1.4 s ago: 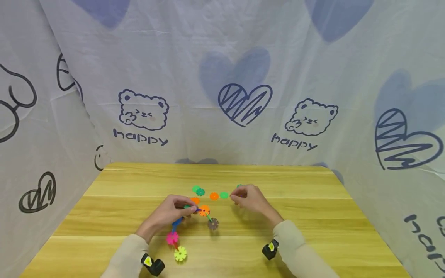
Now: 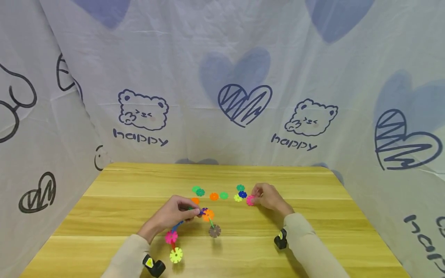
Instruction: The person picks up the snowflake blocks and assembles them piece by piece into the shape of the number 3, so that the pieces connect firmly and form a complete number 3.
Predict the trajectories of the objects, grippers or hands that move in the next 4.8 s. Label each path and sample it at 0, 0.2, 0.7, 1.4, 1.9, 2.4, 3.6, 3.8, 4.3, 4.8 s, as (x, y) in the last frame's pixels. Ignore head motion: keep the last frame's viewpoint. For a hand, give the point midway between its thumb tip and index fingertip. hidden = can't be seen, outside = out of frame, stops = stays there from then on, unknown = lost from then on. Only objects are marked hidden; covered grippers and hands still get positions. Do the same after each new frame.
multicolored snowflake block chain: (207, 215) (209, 217) (211, 221) (211, 226) (211, 226) (209, 226) (209, 230) stops
pink snowflake block: (250, 200) (242, 197) (223, 207) (216, 217) (216, 217) (215, 217) (213, 222) stops
left hand: (201, 208) (202, 210) (205, 212) (206, 215) (206, 218) (206, 219) (206, 224) stops
right hand: (249, 195) (240, 193) (221, 202) (216, 212) (215, 213) (214, 215) (211, 217) (211, 217) (212, 218) (213, 221)

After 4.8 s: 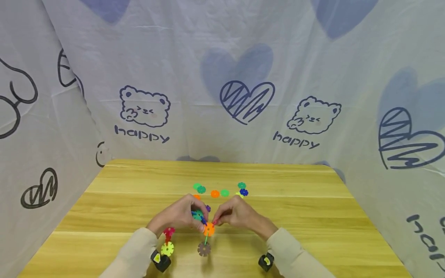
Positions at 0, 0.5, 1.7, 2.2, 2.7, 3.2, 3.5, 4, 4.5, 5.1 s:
multicolored snowflake block chain: (209, 229) (208, 226) (207, 229) (209, 227) (216, 219) (220, 222) (221, 224) (220, 219) (217, 215) (215, 209)
pink snowflake block: (215, 222) (214, 219) (213, 221) (215, 219) (221, 212) (225, 215) (226, 217) (224, 212) (222, 209) (222, 205)
left hand: (206, 223) (206, 220) (206, 223) (208, 223) (214, 217) (218, 217) (218, 220) (217, 216) (214, 210) (208, 199)
right hand: (214, 218) (214, 216) (212, 217) (214, 215) (220, 208) (224, 209) (223, 212) (222, 209) (220, 206) (219, 201)

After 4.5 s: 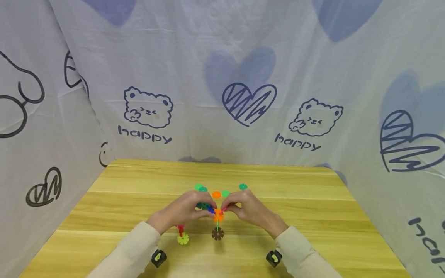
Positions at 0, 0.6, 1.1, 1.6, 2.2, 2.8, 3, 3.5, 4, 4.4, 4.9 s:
multicolored snowflake block chain: (218, 215) (216, 210) (213, 207) (208, 206) (198, 205) (189, 207) (188, 207) (187, 208) (189, 209) (190, 209) (194, 210)
pink snowflake block: (224, 209) (223, 206) (218, 205) (215, 205) (206, 202) (198, 203) (197, 205) (196, 206) (198, 206) (200, 206) (204, 207)
purple snowflake block: (208, 209) (208, 209) (208, 209) (208, 209) (208, 209) (208, 209) (208, 209) (207, 211) (214, 208) (217, 204) (213, 205)
left hand: (215, 210) (210, 200) (214, 203) (216, 202) (207, 202) (199, 203) (198, 204) (197, 204) (199, 205) (201, 205) (204, 207)
right hand: (221, 206) (221, 202) (220, 201) (217, 202) (227, 194) (219, 198) (211, 203) (205, 208) (213, 204) (214, 199) (211, 198)

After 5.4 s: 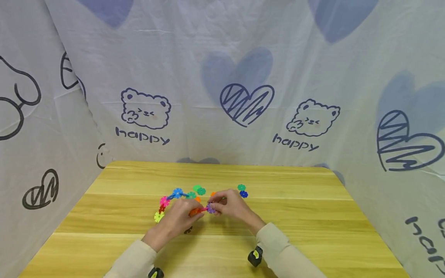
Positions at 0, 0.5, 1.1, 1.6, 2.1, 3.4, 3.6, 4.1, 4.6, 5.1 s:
dark blue snowflake block: (243, 194) (243, 194) (243, 194) (243, 194) (243, 194) (242, 194) (240, 195) (233, 197) (226, 200) (221, 204)
left hand: (204, 209) (205, 205) (205, 207) (208, 202) stops
right hand: (209, 202) (210, 201) (232, 188) (240, 189) (240, 191) (239, 190) (237, 191) (231, 193) (225, 196) (219, 199)

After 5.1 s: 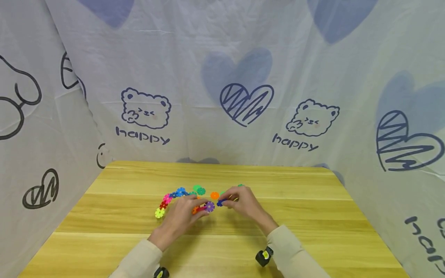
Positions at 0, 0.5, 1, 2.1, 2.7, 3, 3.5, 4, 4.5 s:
multicolored snowflake block chain: (195, 210) (196, 210) (195, 209) (197, 207) (196, 205) (195, 205) (201, 213) stops
dark blue snowflake block: (220, 203) (218, 205) (216, 204) (213, 203) (211, 203) (211, 201) (216, 199) stops
left hand: (209, 204) (209, 205) (207, 203) (207, 201) (207, 201) (204, 199) (204, 201) (211, 195) (212, 197)

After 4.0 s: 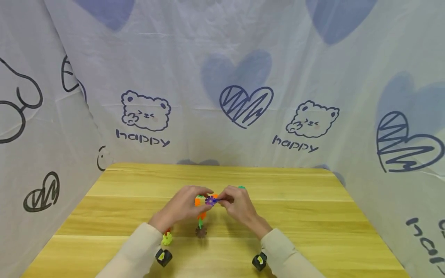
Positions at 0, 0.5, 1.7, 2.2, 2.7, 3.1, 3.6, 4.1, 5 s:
yellow snowflake block: hidden hidden (239, 199) (240, 200) (228, 196) (222, 197) (221, 196) (220, 198) (218, 192)
right hand: (216, 197) (217, 196) (235, 196) (236, 197) (225, 191) (219, 191) (218, 191) (217, 192) (220, 187)

